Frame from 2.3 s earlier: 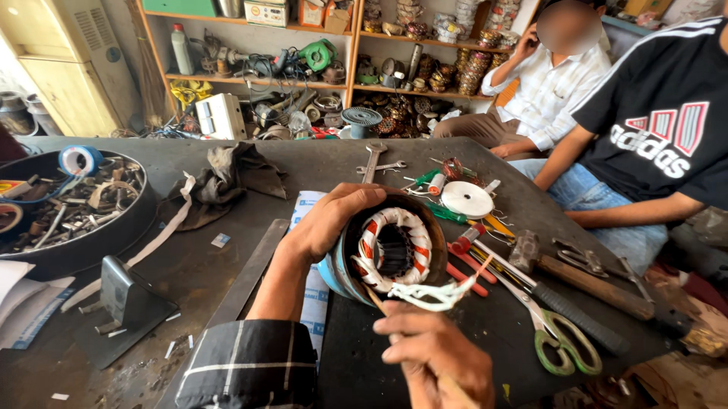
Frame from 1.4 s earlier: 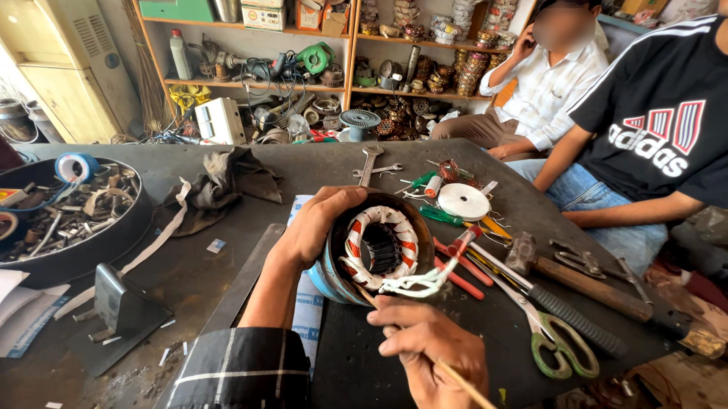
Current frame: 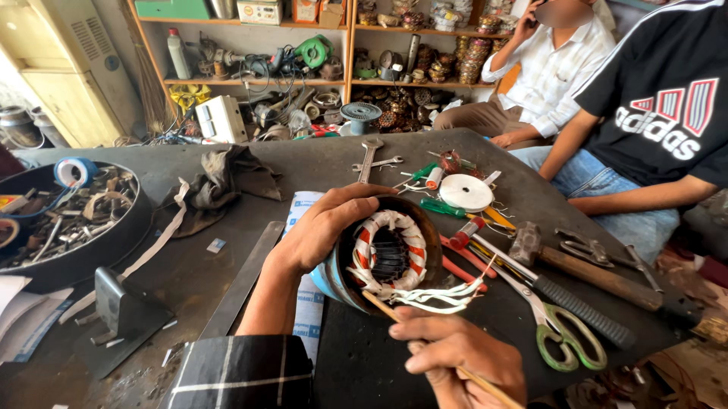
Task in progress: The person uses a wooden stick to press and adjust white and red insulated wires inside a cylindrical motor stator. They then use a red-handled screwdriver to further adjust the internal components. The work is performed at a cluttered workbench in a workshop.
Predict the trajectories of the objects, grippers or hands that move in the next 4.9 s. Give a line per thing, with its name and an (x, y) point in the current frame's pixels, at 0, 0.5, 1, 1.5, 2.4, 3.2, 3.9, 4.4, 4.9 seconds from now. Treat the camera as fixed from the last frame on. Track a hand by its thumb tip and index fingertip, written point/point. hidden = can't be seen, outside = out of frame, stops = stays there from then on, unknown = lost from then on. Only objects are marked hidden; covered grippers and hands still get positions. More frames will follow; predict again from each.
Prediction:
blue cylindrical motor stator: (378, 252) (374, 250) (375, 252) (377, 253) (373, 257) (367, 260) (362, 255) (368, 259) (368, 259)
wooden stick: (446, 357) (412, 366) (412, 366) (402, 359) (409, 349) (398, 354) (404, 353) (382, 349) (377, 351)
left hand: (374, 204)/(395, 196) (369, 200)/(393, 198) (367, 199)/(392, 196) (374, 202)/(397, 196) (372, 205)/(389, 196) (368, 206)/(382, 188) (356, 202)/(375, 190) (368, 207)/(381, 195) (368, 209)/(383, 198)
right hand: (416, 345)/(419, 358) (370, 324)/(371, 338) (374, 333)/(375, 349) (370, 324)/(372, 346) (373, 330)/(378, 345) (371, 333)/(375, 350) (366, 328)/(369, 344) (354, 339)/(357, 343) (351, 334)/(348, 358)

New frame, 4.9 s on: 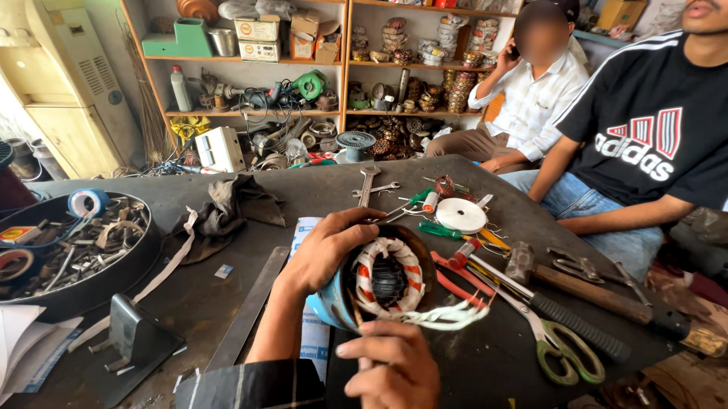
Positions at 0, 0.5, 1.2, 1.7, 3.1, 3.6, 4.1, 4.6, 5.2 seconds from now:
blue cylindrical motor stator: (372, 279) (376, 291) (380, 309) (382, 311) (379, 312) (380, 308) (377, 295) (373, 290) (384, 278)
wooden stick: (384, 369) (492, 370) (553, 271) (543, 236) (520, 213) (535, 216) (547, 258) (400, 173) (427, 161)
left hand: (371, 232)/(385, 221) (372, 235)/(386, 223) (387, 241)/(395, 239) (387, 241)/(397, 242) (388, 245)/(396, 244) (383, 239)/(394, 240) (369, 222)/(385, 230) (352, 214)/(373, 223) (355, 227)/(367, 212)
right hand: (359, 353)/(357, 376) (543, 363)/(543, 358) (458, 271)/(463, 264) (456, 250)/(441, 252) (432, 257)/(419, 253) (429, 245)/(422, 246) (503, 254)/(488, 246) (393, 244)/(391, 232) (411, 241)/(400, 225)

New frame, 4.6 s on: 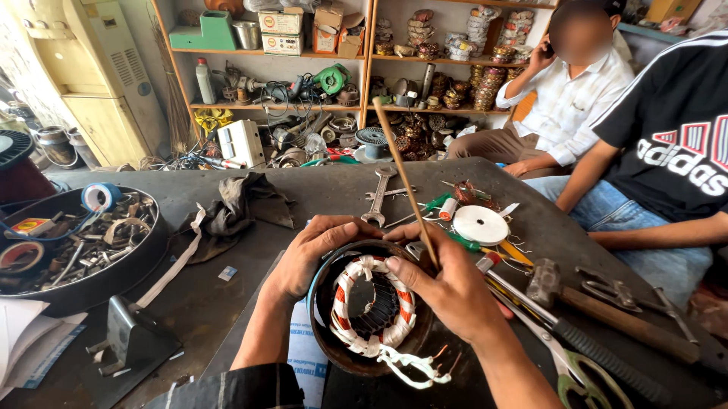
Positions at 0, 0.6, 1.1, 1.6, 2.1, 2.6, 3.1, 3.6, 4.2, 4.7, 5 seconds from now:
blue cylindrical motor stator: (371, 307) (384, 292) (365, 262) (368, 309) (383, 326) (389, 350) (396, 365) (426, 355) (426, 368) (419, 350) (421, 323)
wooden stick: (405, 182) (437, 168) (440, 176) (441, 188) (491, 215) (551, 307) (455, 227) (466, 242) (454, 268) (450, 274) (439, 198)
left hand: (351, 225)/(374, 233) (356, 236)/(369, 221) (348, 224)/(364, 235) (338, 236)/(369, 239) (365, 222)/(359, 228) (399, 244)/(388, 241) (422, 272)/(413, 260) (394, 279)/(411, 255) (394, 397)/(438, 280) (376, 360)/(398, 256) (465, 366)/(412, 251)
right hand: (394, 259)/(393, 245) (415, 253)/(405, 235) (412, 235)/(399, 226) (402, 253)/(389, 247) (429, 283)/(419, 272) (465, 366)/(457, 343) (432, 303)/(426, 272) (468, 311)/(473, 290) (467, 308)/(494, 306) (459, 313)/(491, 328) (453, 256)/(459, 265)

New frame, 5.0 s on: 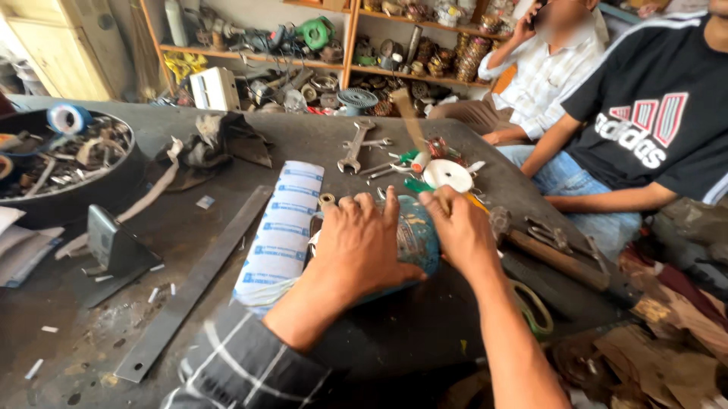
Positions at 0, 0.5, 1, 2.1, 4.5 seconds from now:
blue cylindrical motor stator: (392, 250) (375, 261) (362, 282) (325, 234) hidden
wooden stick: (419, 142) (423, 166) (457, 231) (495, 144) hidden
left hand: (427, 281)/(390, 183) (406, 278)/(391, 188) (388, 213)/(377, 191) (312, 186)/(340, 187) unknown
right hand: (426, 194)/(431, 206) (420, 199)/(401, 212) (438, 246)/(404, 239) (460, 170)/(434, 161) (391, 163)/(374, 169)

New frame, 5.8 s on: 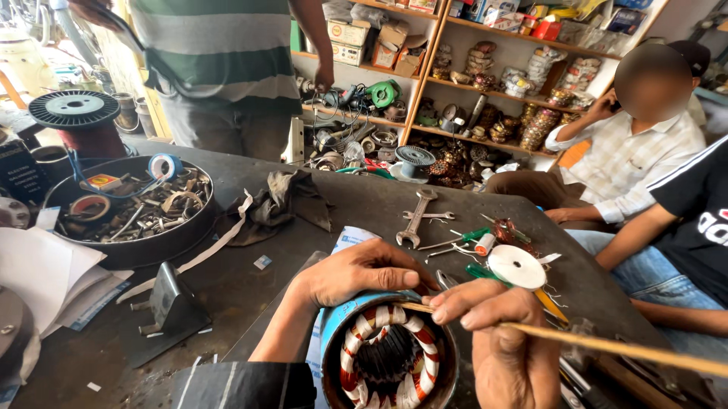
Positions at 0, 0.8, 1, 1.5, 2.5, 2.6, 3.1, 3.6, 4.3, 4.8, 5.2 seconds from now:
blue cylindrical motor stator: (387, 352) (389, 356) (387, 357) (393, 365) (406, 353) (403, 354) (407, 342) stops
wooden stick: (569, 337) (556, 343) (549, 326) (573, 311) (590, 291) (564, 277) (572, 325) (569, 344) (531, 341) (566, 298) (565, 265)
left hand: (417, 282)/(430, 285) (422, 287)/(429, 284) (420, 290)/(430, 288) (416, 306)/(436, 294) (414, 295)/(436, 284) (415, 291)/(436, 285) (415, 267)/(446, 288) (414, 266)/(445, 288) (416, 268)/(442, 287) (417, 278)/(443, 291) (419, 267)/(441, 282)
right hand: (514, 321)/(475, 318) (493, 339)/(489, 309) (497, 319)/(483, 296) (506, 315)/(486, 298) (525, 291)/(498, 283) (525, 279)/(497, 276) (521, 322)/(506, 300) (524, 340)/(513, 314) (517, 336)/(505, 323) (541, 302)/(510, 297) (525, 272)/(501, 277)

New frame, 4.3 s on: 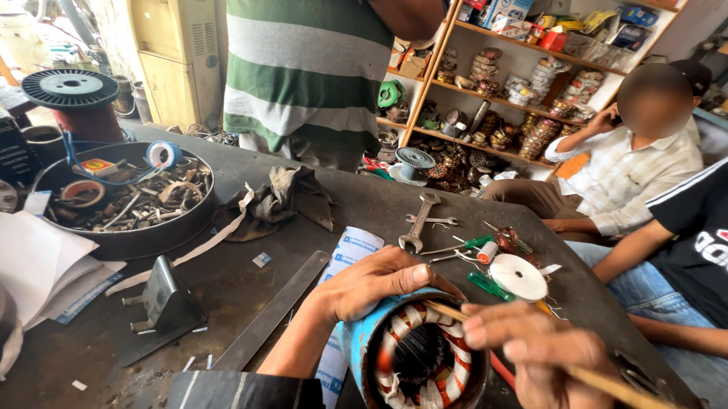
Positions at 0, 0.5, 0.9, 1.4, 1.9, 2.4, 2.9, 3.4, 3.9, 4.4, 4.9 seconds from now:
blue cylindrical motor stator: (416, 350) (414, 355) (414, 350) (419, 360) (416, 360) (415, 363) (420, 371) stops
wooden stick: (552, 361) (585, 317) (587, 283) (588, 374) (594, 321) (594, 335) (599, 357) (613, 261) (601, 338) (602, 265) (604, 304)
left hand: (430, 277)/(451, 297) (433, 288)/(453, 301) (433, 276)/(450, 291) (443, 290)/(432, 301) (441, 287)/(445, 297) (441, 282)/(439, 297) (453, 294)/(438, 300) (451, 288)/(437, 300) (447, 283)/(441, 300) (427, 250)/(437, 292) (430, 252)/(438, 290)
right hand: (537, 355)/(524, 341) (559, 320)/(525, 312) (543, 288)/(516, 291) (557, 371)/(539, 352) (546, 329)/(514, 326) (542, 331)/(522, 324) (529, 355)/(530, 329) (510, 298)/(492, 296) (498, 342)/(490, 322) (481, 297)/(467, 298) (478, 326)/(463, 315)

